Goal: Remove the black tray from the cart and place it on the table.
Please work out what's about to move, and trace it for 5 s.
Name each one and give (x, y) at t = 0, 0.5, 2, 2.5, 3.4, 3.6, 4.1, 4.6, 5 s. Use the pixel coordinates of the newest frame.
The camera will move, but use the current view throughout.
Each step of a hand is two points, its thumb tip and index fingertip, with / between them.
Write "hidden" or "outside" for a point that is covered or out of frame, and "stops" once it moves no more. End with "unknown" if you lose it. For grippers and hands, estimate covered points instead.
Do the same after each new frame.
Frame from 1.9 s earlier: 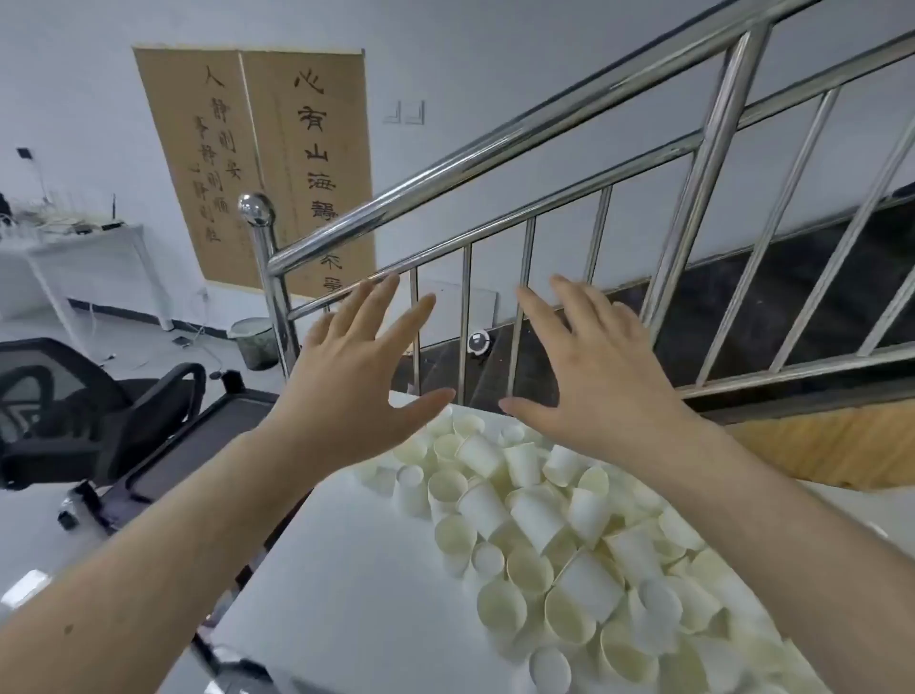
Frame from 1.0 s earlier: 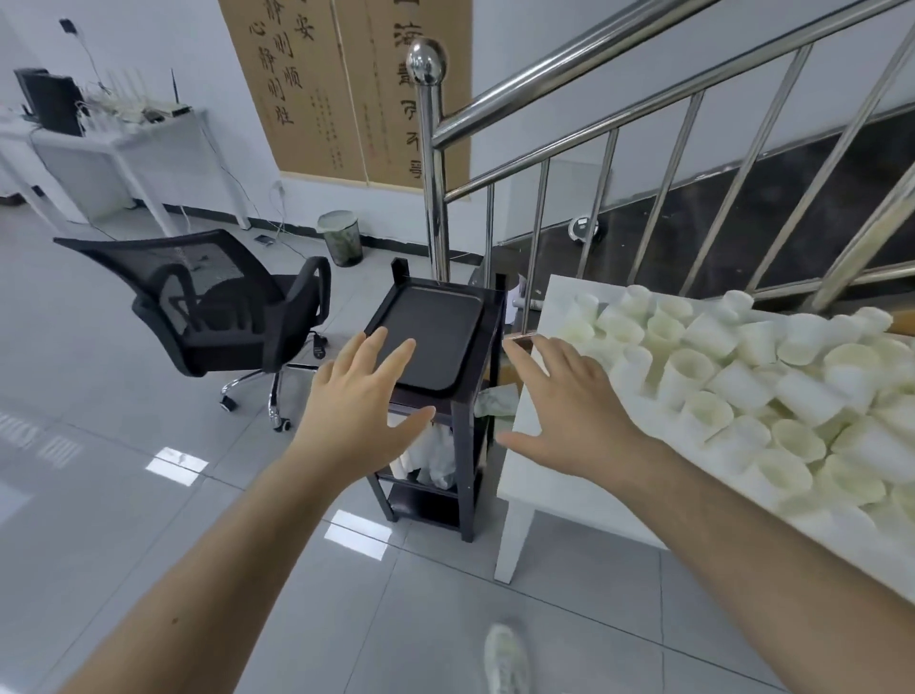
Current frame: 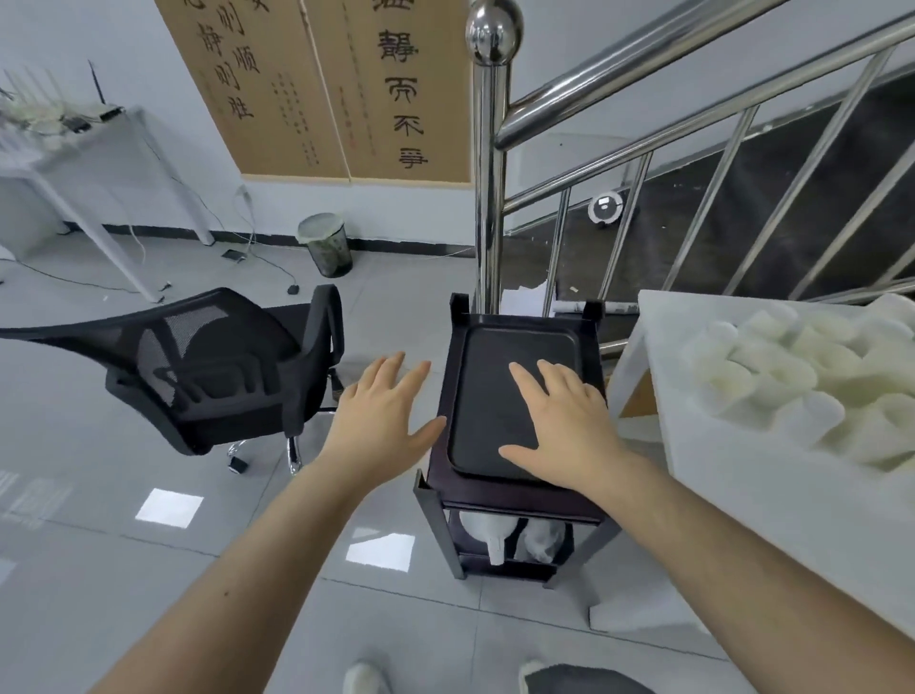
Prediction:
black tray: (508, 396) (508, 396) (513, 400) (519, 412) (596, 511) (631, 525) (709, 512) (774, 529) (777, 583)
left hand: (443, 413)/(425, 355) (426, 380)/(437, 333) (515, 323)/(535, 324) (509, 326)/(524, 328) (523, 393)/(537, 394) (544, 402)/(561, 402) (608, 404)/(624, 401) (667, 461)/(679, 461) (687, 548)/(691, 535)
right hand: (498, 441)/(516, 355) (467, 432)/(519, 381) (502, 476)/(522, 481) (519, 489)/(537, 491) (720, 655)/(732, 629) (788, 670)/(792, 636) (909, 611)/(903, 570) outside outside

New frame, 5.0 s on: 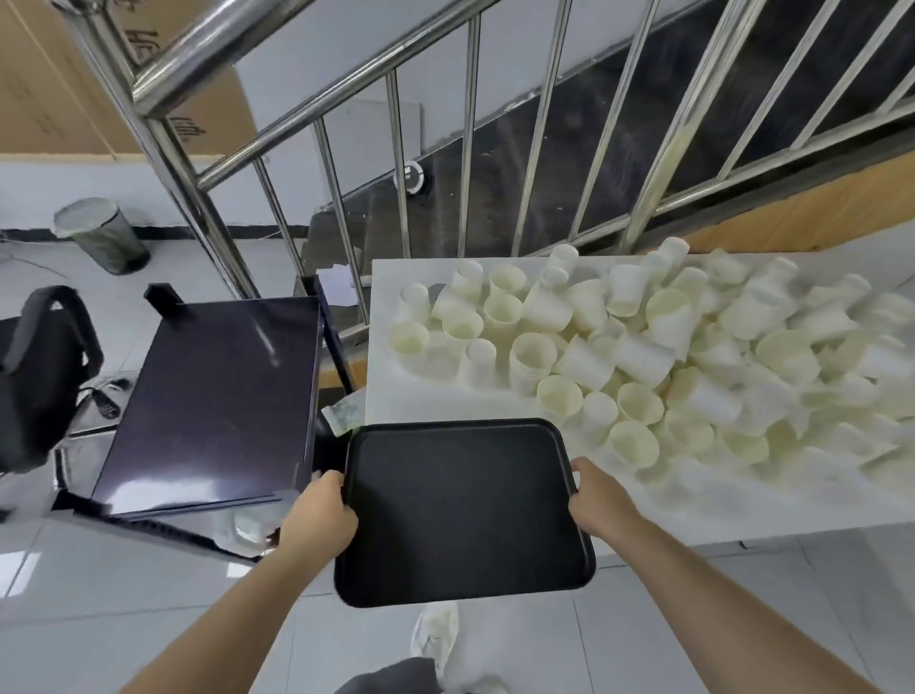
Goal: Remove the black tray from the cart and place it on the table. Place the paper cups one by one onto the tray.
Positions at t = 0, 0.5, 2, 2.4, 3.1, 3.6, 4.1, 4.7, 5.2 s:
black tray: (463, 511) (468, 507) (474, 491) stops
white paper cup: (409, 343) (409, 343) (409, 343) (409, 343) (415, 340) (398, 355) (412, 405) (411, 405) (409, 398)
white paper cup: (463, 329) (463, 329) (463, 329) (463, 329) (453, 327) (453, 323) (461, 398) (450, 404) (457, 403)
left hand: (335, 506)/(349, 492) (353, 496)/(361, 485) (400, 417)/(380, 385) (425, 349)/(405, 307) (414, 347)/(411, 311) (411, 362)/(385, 316) (419, 414)/(410, 367) (408, 419)/(411, 368) (424, 404)/(415, 357)
right hand: (580, 495)/(568, 468) (572, 476)/(560, 455) (535, 420)/(543, 410) (484, 362)/(482, 334) (456, 339)/(447, 308) (454, 336)/(440, 293) (460, 411)/(449, 361) (447, 423)/(445, 370) (470, 377)/(476, 333)

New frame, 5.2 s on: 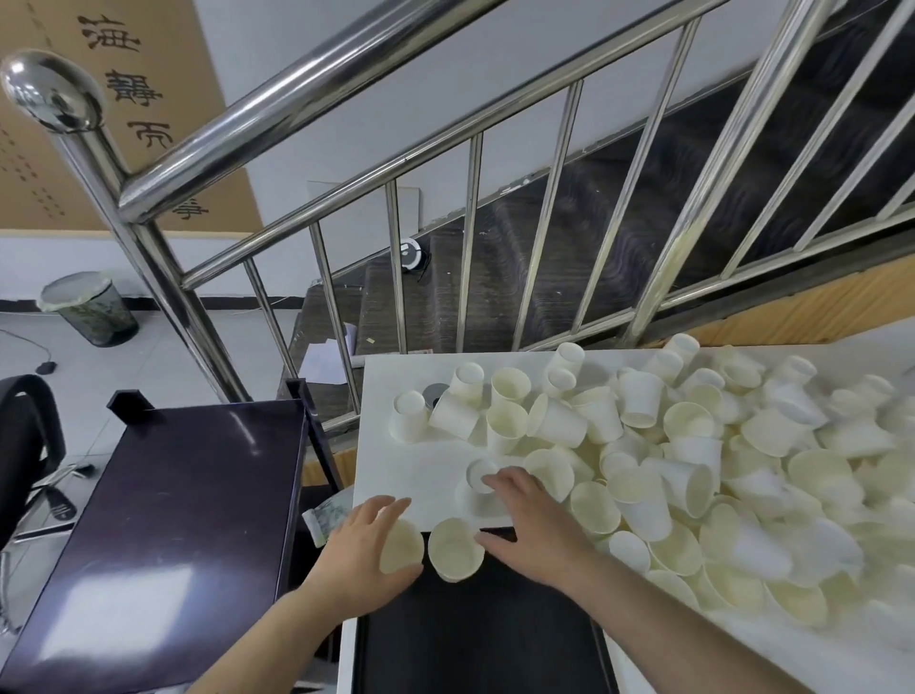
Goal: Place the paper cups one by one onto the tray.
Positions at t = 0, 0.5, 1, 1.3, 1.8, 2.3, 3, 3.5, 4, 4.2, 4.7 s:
white paper cup: (506, 425) (506, 425) (506, 425) (513, 423) (515, 412) (514, 467) (520, 547) (519, 549) (516, 542) (511, 547) (511, 547)
white paper cup: (556, 422) (556, 422) (545, 399) (579, 397) (597, 409) (593, 462) (556, 551) (554, 552) (556, 549) stops
left hand: (419, 562)/(409, 491) (463, 494)/(450, 448) (499, 445)/(486, 406) (521, 436)/(504, 400) (530, 423)/(512, 383) (547, 486)/(519, 418) (529, 569)/(528, 509) (529, 570)/(528, 505) (538, 550)/(523, 492) (500, 505)/(493, 480) (428, 428)/(417, 402)
right hand: (474, 527)/(479, 467) (541, 429)/(536, 378) (543, 415)/(533, 367) (568, 409)/(568, 361) (598, 423)/(586, 369) (589, 477)/(574, 412) (563, 574)/(545, 515) (567, 571)/(546, 511) (563, 559)/(547, 506) (563, 505)/(553, 473) (495, 437)/(487, 405)

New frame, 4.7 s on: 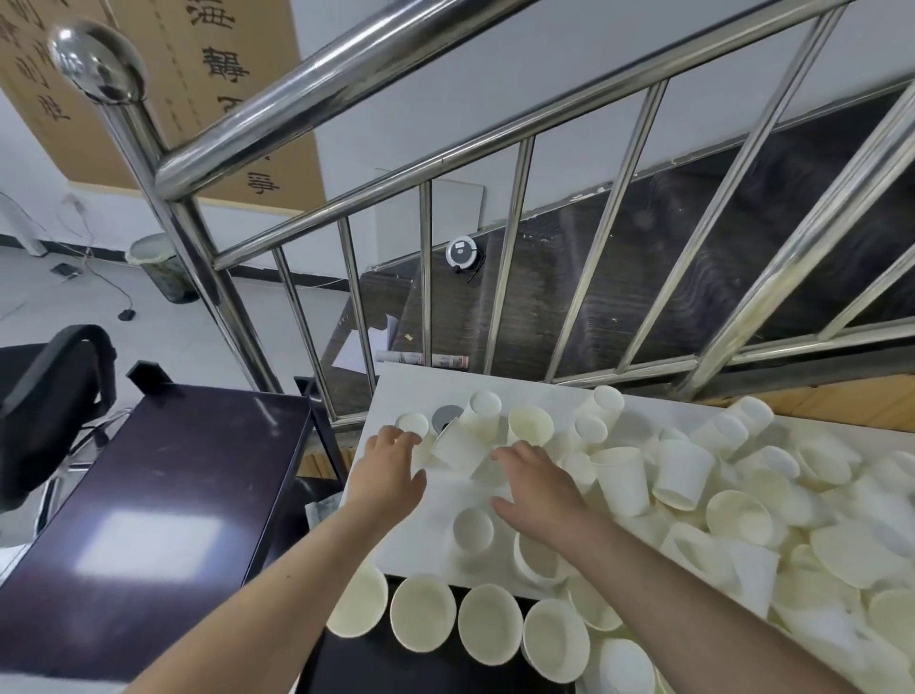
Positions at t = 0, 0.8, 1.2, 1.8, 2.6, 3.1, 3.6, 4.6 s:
white paper cup: (459, 448) (460, 443) (472, 447) (470, 458) (472, 471) (479, 470) (438, 459) (362, 596)
white paper cup: (530, 426) (522, 434) (537, 444) (515, 466) (508, 468) (508, 470) (503, 456) (415, 614)
left hand: (422, 463)/(416, 430) (450, 442)/(446, 418) (462, 434)/(457, 430) (475, 478)/(474, 456) (468, 488)/(468, 436) (482, 489)/(481, 442) (448, 479)/(443, 410) (358, 630)/(378, 534)
right hand: (493, 491)/(494, 450) (524, 444)/(522, 413) (536, 458)/(532, 417) (518, 481)/(511, 436) (512, 485)/(501, 435) (511, 487)/(501, 436) (500, 475)/(489, 414) (410, 640)/(400, 556)

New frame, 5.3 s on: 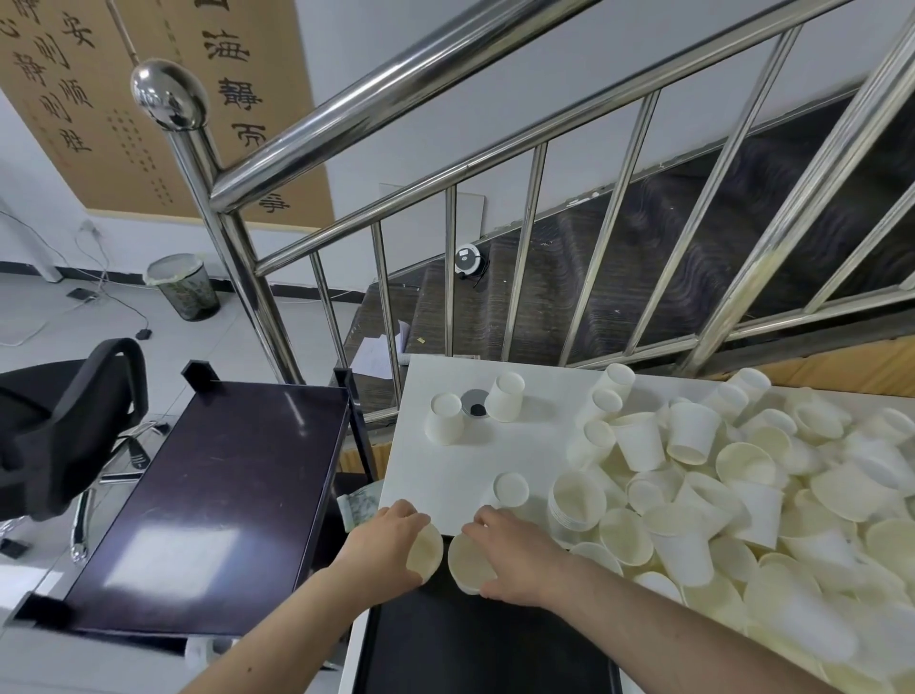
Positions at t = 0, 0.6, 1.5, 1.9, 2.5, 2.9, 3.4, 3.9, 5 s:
white paper cup: (445, 416) (445, 416) (455, 415) (486, 426) (477, 427) (466, 447) (482, 474) (444, 483) (421, 549)
white paper cup: (576, 501) (576, 501) (576, 501) (576, 501) (576, 501) (576, 501) (565, 507) (538, 471) (468, 560)
left hand: (422, 567)/(433, 507) (455, 472)/(448, 434) (460, 412)/(455, 383) (484, 420)/(473, 392) (492, 443)/(474, 385) (480, 461)/(464, 404) (496, 490)/(485, 423) (460, 506)/(450, 434) (424, 586)/(424, 501)
right hand: (482, 578)/(471, 534) (523, 493)/(510, 458) (518, 444)/(509, 420) (519, 405)/(514, 410) (496, 435)/(485, 437) (538, 476)/(520, 446) (574, 523)/(547, 476) (536, 494)/(519, 431) (470, 578)/(459, 514)

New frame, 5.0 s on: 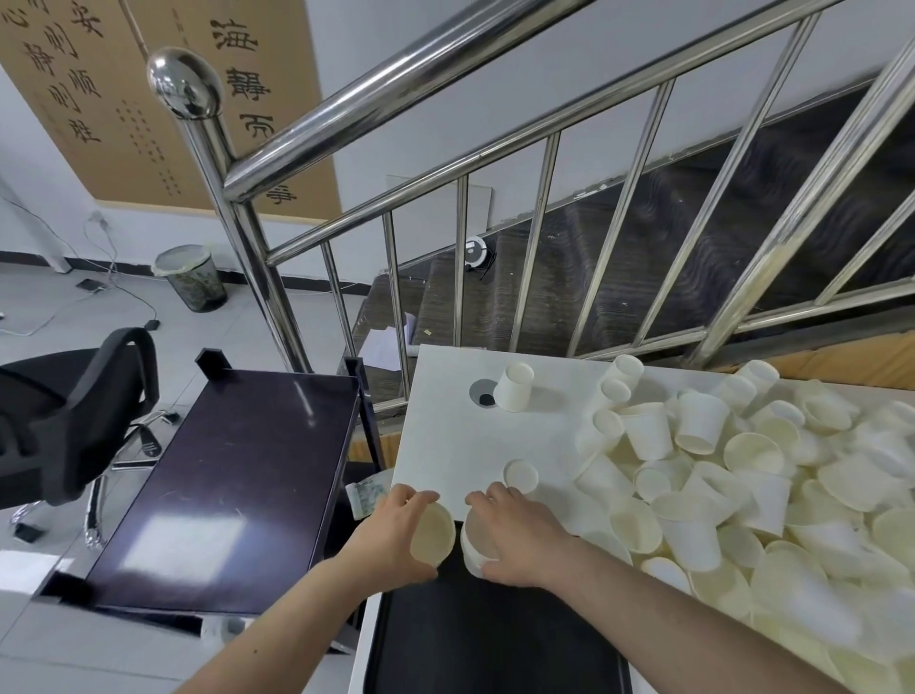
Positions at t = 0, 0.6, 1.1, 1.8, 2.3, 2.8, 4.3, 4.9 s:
white paper cup: (432, 534) (434, 533) (443, 530) (456, 526) stops
white paper cup: (519, 478) (519, 478) (519, 478) (519, 478) (520, 484) (508, 474) (493, 439) (523, 450)
white paper cup: (603, 481) (603, 481) (603, 481) (603, 481) (591, 453) (555, 483) (560, 476) (573, 461)
left hand: (438, 567)/(437, 486) (442, 549)/(444, 487) (525, 505)/(521, 461) (571, 501)/(561, 464) (542, 493)/(525, 451) (514, 479)/(504, 445) (515, 448)/(496, 394) (550, 468)/(538, 401)
right hand: (483, 560)/(471, 499) (488, 574)/(472, 501) (572, 519)/(574, 465) (689, 523)/(683, 518) (617, 471)/(625, 489) (584, 503)/(603, 508) (564, 460)/(533, 423) (576, 485)/(557, 427)

